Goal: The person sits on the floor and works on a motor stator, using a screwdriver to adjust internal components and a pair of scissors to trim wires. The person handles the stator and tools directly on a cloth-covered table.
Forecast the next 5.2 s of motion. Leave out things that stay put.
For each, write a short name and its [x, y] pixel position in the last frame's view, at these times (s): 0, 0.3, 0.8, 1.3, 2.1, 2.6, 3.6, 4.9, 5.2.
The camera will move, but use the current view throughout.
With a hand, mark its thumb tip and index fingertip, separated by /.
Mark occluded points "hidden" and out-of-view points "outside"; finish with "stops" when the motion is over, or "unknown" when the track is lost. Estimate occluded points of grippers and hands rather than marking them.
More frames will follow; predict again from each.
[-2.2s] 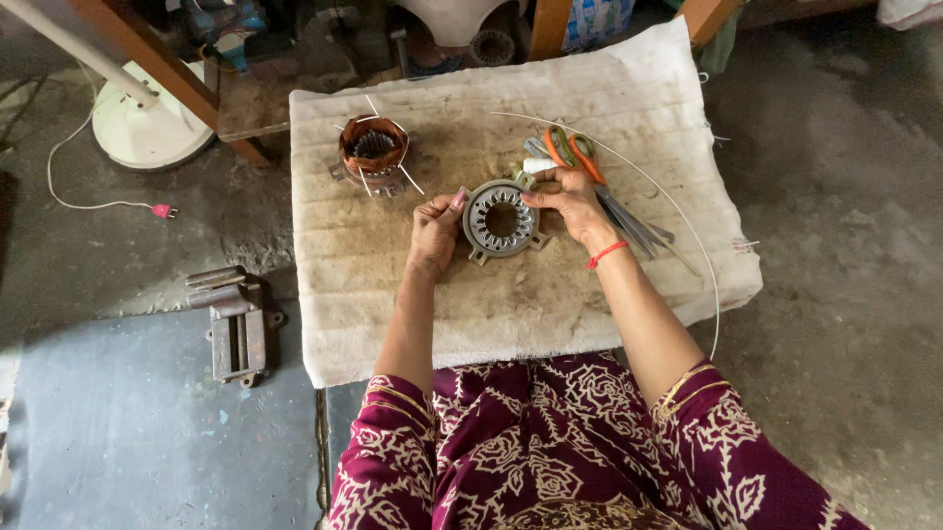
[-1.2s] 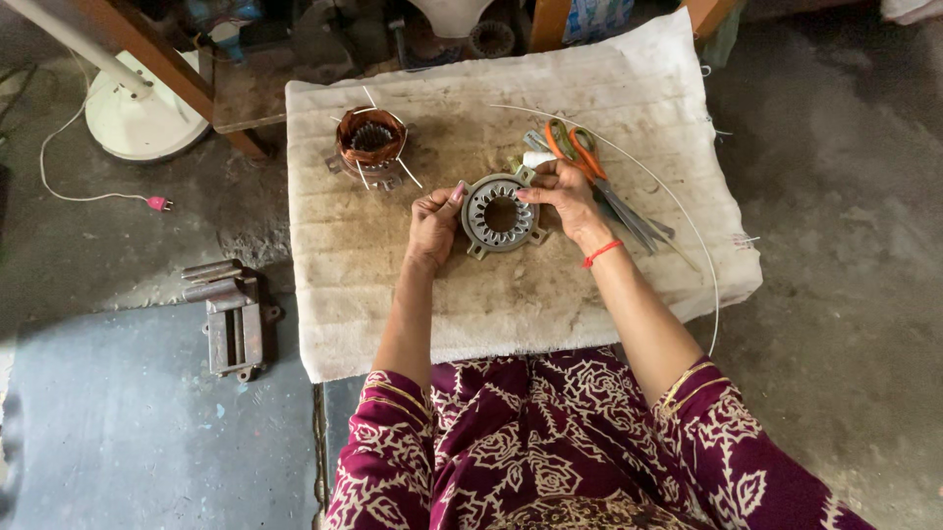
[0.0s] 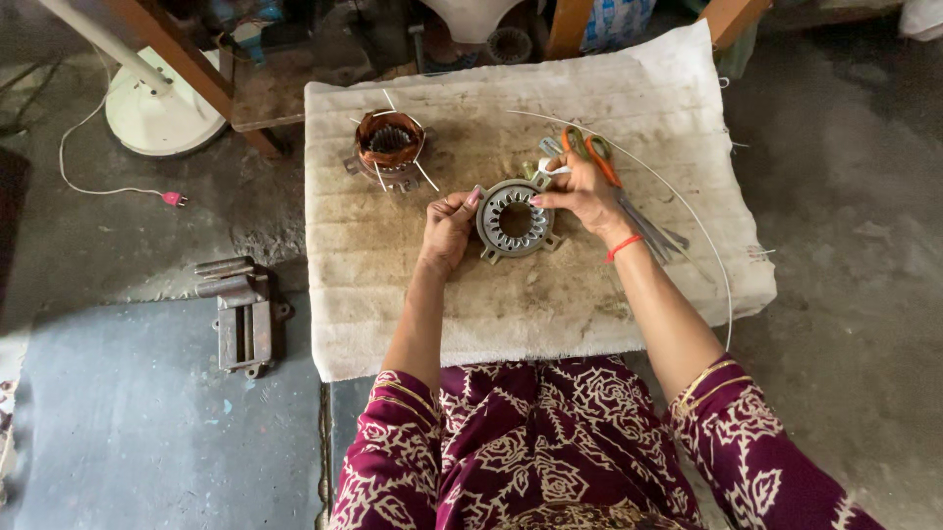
right hand: [539, 202]/[547, 168] [537, 201]/[548, 168] [537, 188]/[539, 172] [532, 191]/[536, 172] [536, 198]/[537, 173] [534, 201]/[533, 167] [538, 241]/[562, 187] [531, 247]/[558, 173] [543, 228]/[570, 145]

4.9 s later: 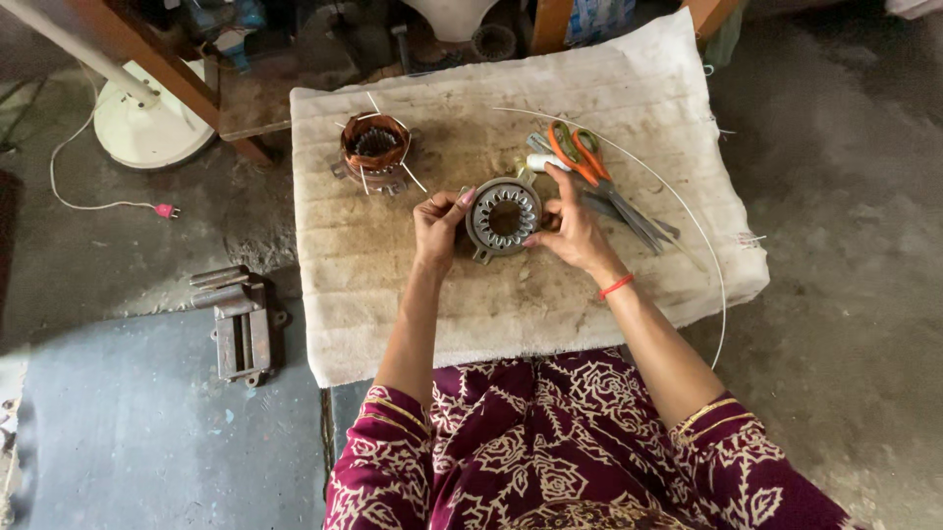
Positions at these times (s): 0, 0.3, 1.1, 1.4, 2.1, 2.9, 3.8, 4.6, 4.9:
right hand: [525, 243]/[549, 168] [536, 224]/[558, 140] [532, 205]/[541, 151] [531, 210]/[539, 157] [533, 212]/[541, 169] [532, 213]/[538, 171] [528, 211]/[542, 169] [532, 211]/[532, 176] [530, 197]/[530, 180]

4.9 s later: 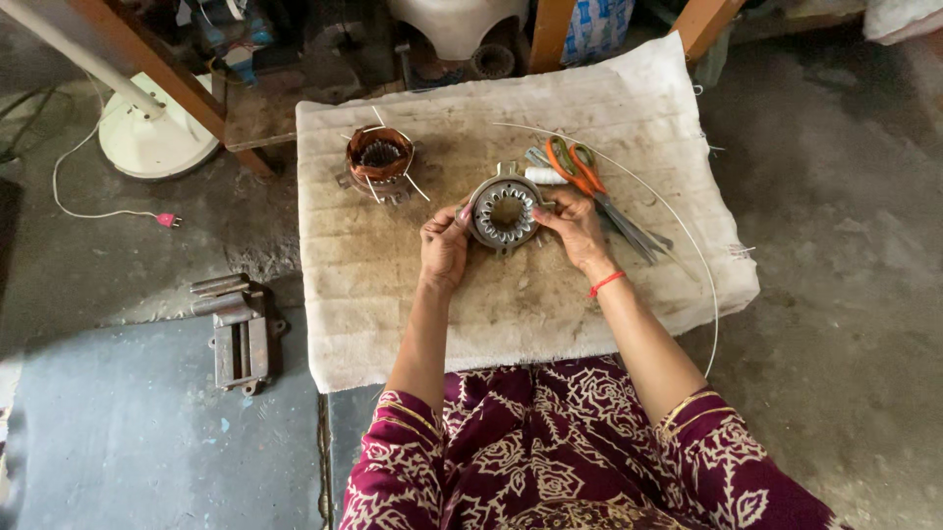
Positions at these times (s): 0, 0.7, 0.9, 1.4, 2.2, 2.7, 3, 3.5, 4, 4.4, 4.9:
right hand: [527, 209]/[527, 193] [535, 193]/[532, 193] [527, 195]/[529, 196] [527, 195]/[530, 194] [530, 207]/[531, 191] [530, 230]/[535, 189] [531, 228]/[537, 191] [537, 226]/[533, 182] [537, 223]/[546, 159] [532, 226]/[549, 191] [530, 235]/[539, 186]

